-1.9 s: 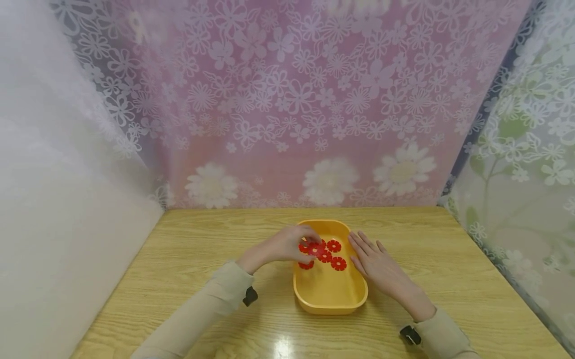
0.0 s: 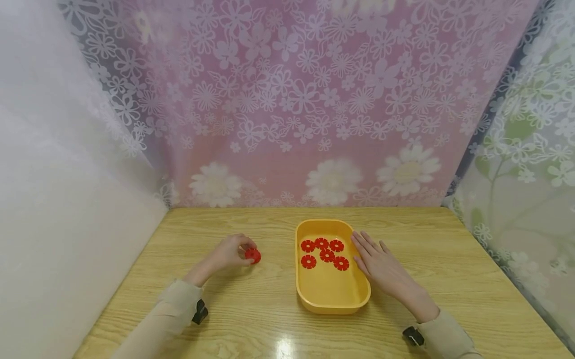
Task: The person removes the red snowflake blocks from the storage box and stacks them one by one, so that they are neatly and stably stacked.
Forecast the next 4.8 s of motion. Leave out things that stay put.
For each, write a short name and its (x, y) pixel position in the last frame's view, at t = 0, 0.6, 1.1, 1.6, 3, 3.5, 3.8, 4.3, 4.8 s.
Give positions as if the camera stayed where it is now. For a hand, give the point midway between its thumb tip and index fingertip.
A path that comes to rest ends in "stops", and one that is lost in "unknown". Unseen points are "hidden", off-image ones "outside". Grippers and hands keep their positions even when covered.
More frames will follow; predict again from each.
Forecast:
left hand: (261, 255) (263, 256) (263, 257) (263, 254) (318, 230) (340, 243) (347, 252) (351, 263) (348, 267)

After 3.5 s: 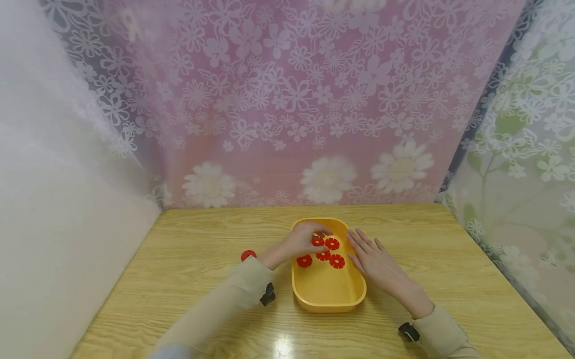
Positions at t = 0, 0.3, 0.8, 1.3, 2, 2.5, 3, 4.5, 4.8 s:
red snowflake block: (337, 261) (337, 261) (338, 261) (336, 263) (323, 247) (312, 239) (295, 234) (246, 248) (246, 252)
left hand: (335, 241) (342, 250) (346, 261) (343, 265) (333, 249) (321, 241) (305, 237) (256, 250) (257, 255)

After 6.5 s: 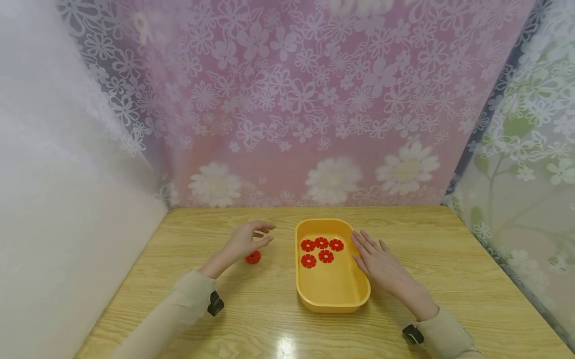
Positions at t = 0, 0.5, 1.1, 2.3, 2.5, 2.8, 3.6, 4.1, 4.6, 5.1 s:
red snowflake block: (326, 256) (326, 256) (326, 256) (327, 258) (327, 258) (328, 257) (317, 242) (292, 235) (264, 237) (252, 247)
left hand: (281, 233) (310, 229) (334, 242) (334, 259) (334, 260) (335, 259) (327, 245) (301, 238) (274, 238) (261, 248)

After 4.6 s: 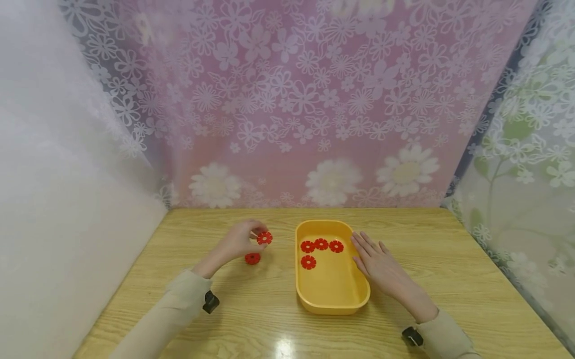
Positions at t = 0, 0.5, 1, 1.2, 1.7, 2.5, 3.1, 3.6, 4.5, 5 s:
red snowflake block: (264, 237) (252, 248) (252, 254) stops
left hand: (274, 239) (261, 248) (260, 256) (261, 257) (261, 257) (275, 232) (314, 229) (328, 248) (318, 263) (319, 263)

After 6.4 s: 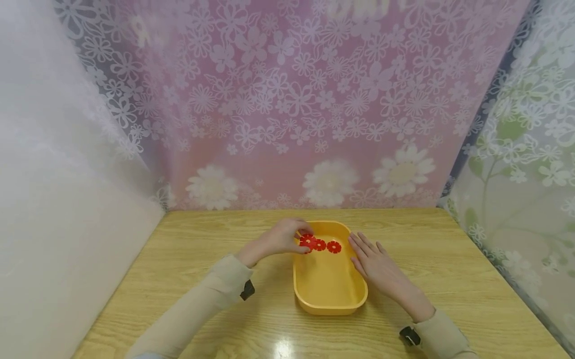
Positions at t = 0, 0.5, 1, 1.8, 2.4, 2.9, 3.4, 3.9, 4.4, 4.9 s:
red snowflake block: (308, 240) (283, 241) (263, 245) (249, 254) stops
left hand: (317, 242) (293, 243) (272, 246) (258, 256) (259, 258) (261, 251) (275, 232) (302, 225) (322, 229) (331, 240)

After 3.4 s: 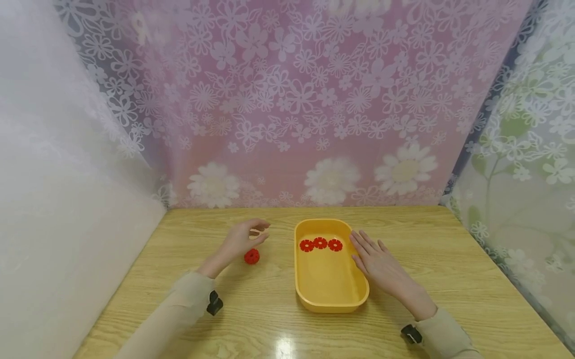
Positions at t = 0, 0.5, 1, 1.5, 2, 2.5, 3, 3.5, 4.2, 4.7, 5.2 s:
red snowflake block: (320, 243) (320, 243) (320, 243) (320, 243) (321, 242) (322, 245) (322, 245) (323, 237) (313, 232) (285, 232) (260, 236)
left hand: (276, 230) (304, 223) (323, 227) (332, 238) (329, 242) (330, 246) (330, 247) (334, 239) (323, 234) (296, 234) (270, 238)

